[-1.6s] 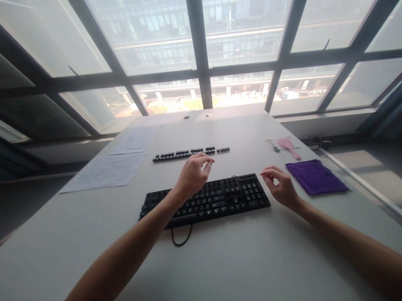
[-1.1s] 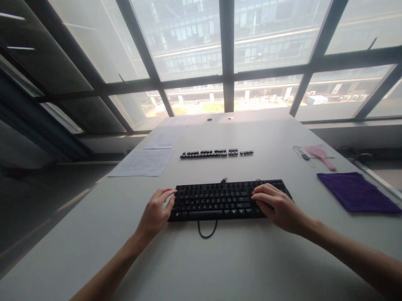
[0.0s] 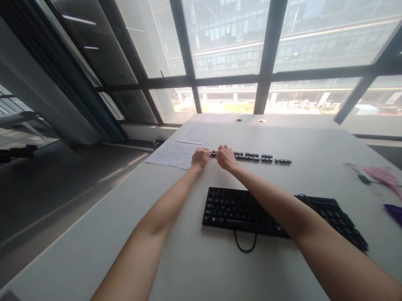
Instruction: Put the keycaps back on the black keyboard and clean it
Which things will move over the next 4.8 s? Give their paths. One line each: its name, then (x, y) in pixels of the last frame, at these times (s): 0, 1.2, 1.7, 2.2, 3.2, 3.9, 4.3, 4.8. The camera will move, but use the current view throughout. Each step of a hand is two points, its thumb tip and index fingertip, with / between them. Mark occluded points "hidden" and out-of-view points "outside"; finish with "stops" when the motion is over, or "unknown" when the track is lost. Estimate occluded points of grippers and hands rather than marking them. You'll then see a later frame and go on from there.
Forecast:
black keycap: (210, 156) (208, 193) (209, 195) (211, 196) (211, 197) hidden hidden hidden
black keycap: (217, 156) (214, 194) (213, 196) (214, 196) (215, 196) hidden hidden hidden
left hand: (210, 155)/(213, 153) (212, 193)/(213, 193) (210, 194)/(213, 195) (209, 196)/(214, 195) (210, 197)/(215, 197) (210, 163)/(212, 160) (217, 155)/(220, 153) (216, 156)/(217, 155)
right hand: (216, 155)/(216, 155) (216, 193)/(214, 196) (217, 195)/(215, 199) (216, 195)/(216, 202) (215, 195)/(215, 202) (228, 165)/(224, 165) (222, 155)/(222, 156) (220, 154)/(219, 158)

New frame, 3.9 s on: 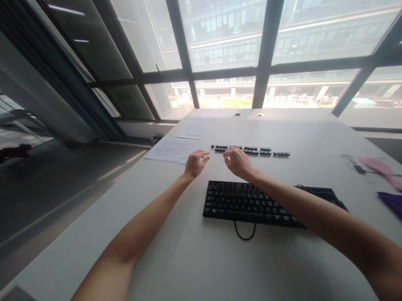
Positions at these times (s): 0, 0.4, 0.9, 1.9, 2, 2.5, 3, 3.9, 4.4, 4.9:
black keycap: (216, 150) (216, 150) (214, 150) (221, 187) (220, 187) (221, 188) (221, 188) (221, 189) hidden hidden
black keycap: (219, 150) (220, 150) (218, 148) (225, 188) (224, 188) (224, 189) (225, 189) (225, 190) hidden hidden
left hand: (209, 158)/(211, 154) (216, 149)/(218, 147) (214, 150)/(216, 150) (220, 187)/(223, 189) (219, 187)/(223, 189) (219, 188)/(223, 190) (219, 188)/(223, 190) (220, 189)/(224, 191) (213, 170)/(216, 168) (222, 149)/(225, 150)
right hand: (226, 158)/(223, 159) (220, 149)/(220, 150) (219, 148)/(218, 152) (226, 188)/(224, 190) (226, 189)/(225, 191) (226, 188)/(225, 193) (226, 187)/(226, 190) (226, 189)/(226, 196) (231, 177)/(229, 183) (227, 149)/(228, 151)

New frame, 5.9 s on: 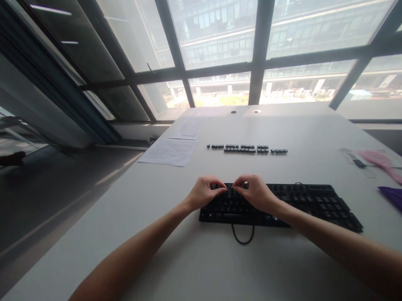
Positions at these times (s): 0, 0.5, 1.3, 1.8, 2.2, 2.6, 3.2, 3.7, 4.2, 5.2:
black keycap: (225, 150) (225, 150) (225, 150) (225, 150) (225, 150) (225, 150) (225, 150) (224, 149) (238, 187) (241, 191)
black keycap: (228, 150) (228, 150) (228, 150) (228, 150) (228, 150) (228, 150) (230, 150) (228, 149) (245, 188) (244, 191)
left hand: (226, 190)/(227, 190) (228, 192)/(229, 192) (226, 190)/(229, 191) (227, 190)/(230, 192) (228, 191)/(231, 195) (228, 191)/(231, 196) (225, 150)/(227, 149) (225, 150)/(226, 150) (239, 189)/(240, 189) (242, 195)/(244, 195)
right hand: (235, 188)/(234, 190) (235, 190)/(233, 192) (233, 192)/(232, 195) (234, 191)/(232, 195) (233, 191)/(233, 198) (234, 191)/(233, 199) (232, 149)/(230, 151) (230, 149)/(229, 152) (247, 189)/(245, 190) (244, 194)/(245, 200)

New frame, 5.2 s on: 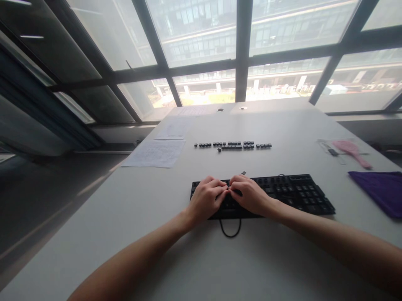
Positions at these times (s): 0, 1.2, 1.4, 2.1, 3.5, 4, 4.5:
black keycap: (219, 150) (217, 150) (218, 156) (235, 183) (237, 186) hidden hidden
black keycap: (224, 149) (222, 147) (225, 147) (241, 183) (241, 186) hidden hidden
left hand: (228, 191)/(230, 191) (218, 151)/(219, 148) (219, 160)/(220, 154) (234, 185)/(238, 184) (236, 189)/(241, 192) (220, 158)/(224, 155) (225, 146)/(228, 146)
right hand: (230, 190)/(232, 195) (222, 146)/(222, 150) (224, 148)/(222, 151) (241, 183)/(240, 185) (243, 187)/(244, 193) (251, 160)/(247, 161) (231, 146)/(230, 149)

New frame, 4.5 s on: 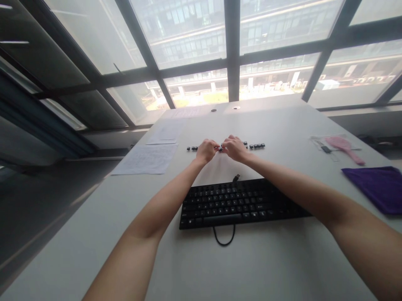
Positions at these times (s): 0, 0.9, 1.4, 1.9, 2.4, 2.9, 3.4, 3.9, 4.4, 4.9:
black keycap: (219, 150) (241, 188) (240, 188) (241, 189) (241, 189) (241, 190) (241, 190) hidden hidden hidden
black keycap: (222, 150) (248, 187) (246, 188) (245, 189) (245, 189) (245, 190) (245, 190) hidden hidden hidden
black keycap: hidden (228, 151) (228, 151) (228, 151) (228, 151) (228, 151) (228, 151) (228, 151) (227, 149) (240, 168)
wide black keycap: hidden (233, 151) (233, 151) (233, 151) (233, 151) (233, 151) (233, 151) (233, 151) (232, 149) (243, 152)
left hand: (218, 149)/(221, 148) (241, 190)/(242, 189) (239, 189)/(242, 190) (240, 190)/(243, 193) (242, 191)/(244, 196) (241, 191)/(243, 194) (241, 191)/(243, 197) (232, 169)/(234, 168) (227, 149)/(229, 149) (240, 167)/(240, 167)
right hand: (224, 149)/(223, 151) (250, 187)/(248, 189) (247, 187)/(246, 190) (247, 189)/(244, 193) (247, 191)/(247, 197) (246, 191)/(247, 197) (246, 191)/(246, 197) (249, 173)/(245, 174) (232, 148)/(232, 150) (242, 152)/(240, 154)

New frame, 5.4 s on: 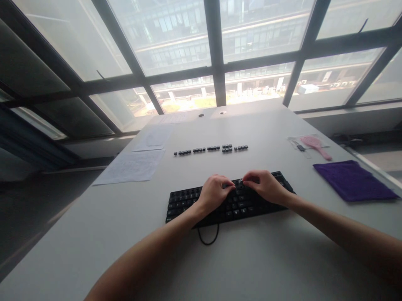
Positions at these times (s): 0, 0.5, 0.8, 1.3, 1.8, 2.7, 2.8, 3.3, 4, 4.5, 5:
black keycap: (224, 151) (224, 151) (224, 151) (224, 151) (224, 151) (223, 151) (223, 150) (239, 163) (251, 183) stops
black keycap: (227, 151) (227, 151) (227, 151) (227, 151) (227, 151) (226, 150) (228, 148) (259, 175) (257, 181) (257, 182) (257, 185)
left hand: (235, 187)/(236, 189) (235, 191)/(238, 192) (235, 191)/(238, 192) (236, 191)/(237, 194) (231, 182)/(236, 181) (223, 150)/(224, 150) (224, 151)/(225, 150) (239, 164)/(240, 163) (249, 183)/(253, 184) (253, 186)/(255, 189) (253, 186)/(255, 188)
right hand: (244, 182)/(242, 184) (242, 185)/(240, 189) (242, 185)/(239, 192) (243, 190)/(242, 194) (246, 182)/(243, 182) (227, 149)/(227, 153) (228, 150)/(228, 153) (261, 176)/(260, 176) (259, 181)/(256, 183) (259, 185)/(256, 187) (258, 186)/(258, 189)

